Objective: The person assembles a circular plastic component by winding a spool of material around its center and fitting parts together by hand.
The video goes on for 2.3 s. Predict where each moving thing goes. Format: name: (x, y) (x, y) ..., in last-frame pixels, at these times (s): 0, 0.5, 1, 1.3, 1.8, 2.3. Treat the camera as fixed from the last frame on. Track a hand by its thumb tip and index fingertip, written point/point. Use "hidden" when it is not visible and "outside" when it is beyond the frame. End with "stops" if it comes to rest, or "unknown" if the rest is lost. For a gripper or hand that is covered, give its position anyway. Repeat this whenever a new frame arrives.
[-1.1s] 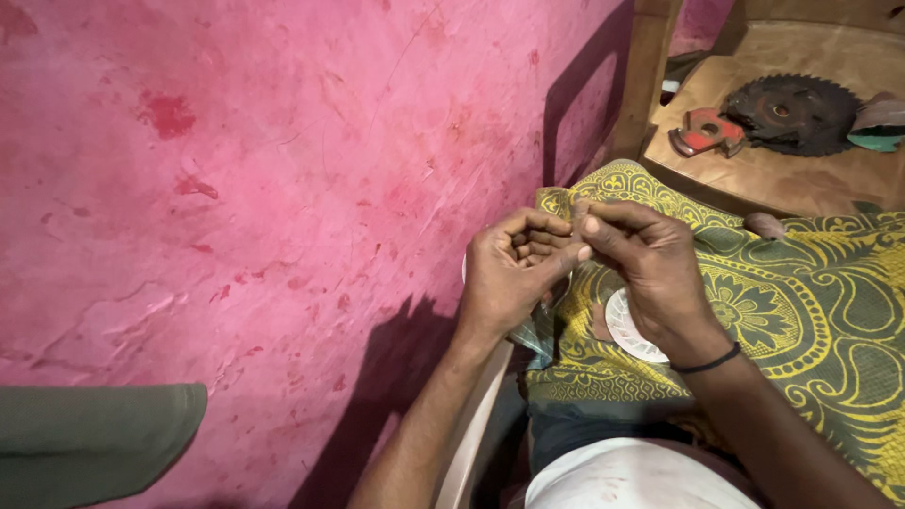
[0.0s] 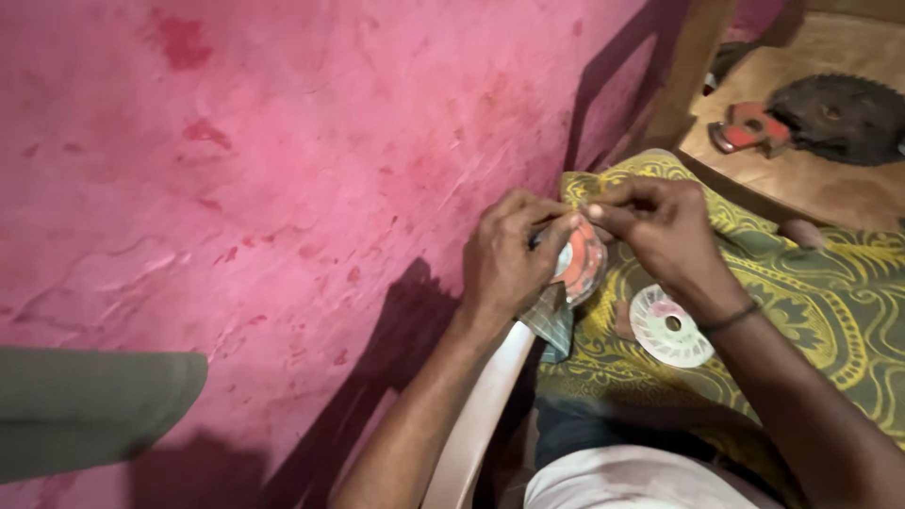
small pin with thin wire: (580, 211) (576, 213) (573, 206) (577, 216) (564, 208) (561, 214)
right hand: (595, 223)/(593, 217) (601, 224)/(599, 232) (587, 226)/(590, 233) (594, 222)/(597, 224) (580, 216)/(577, 213) (572, 202)/(570, 200)

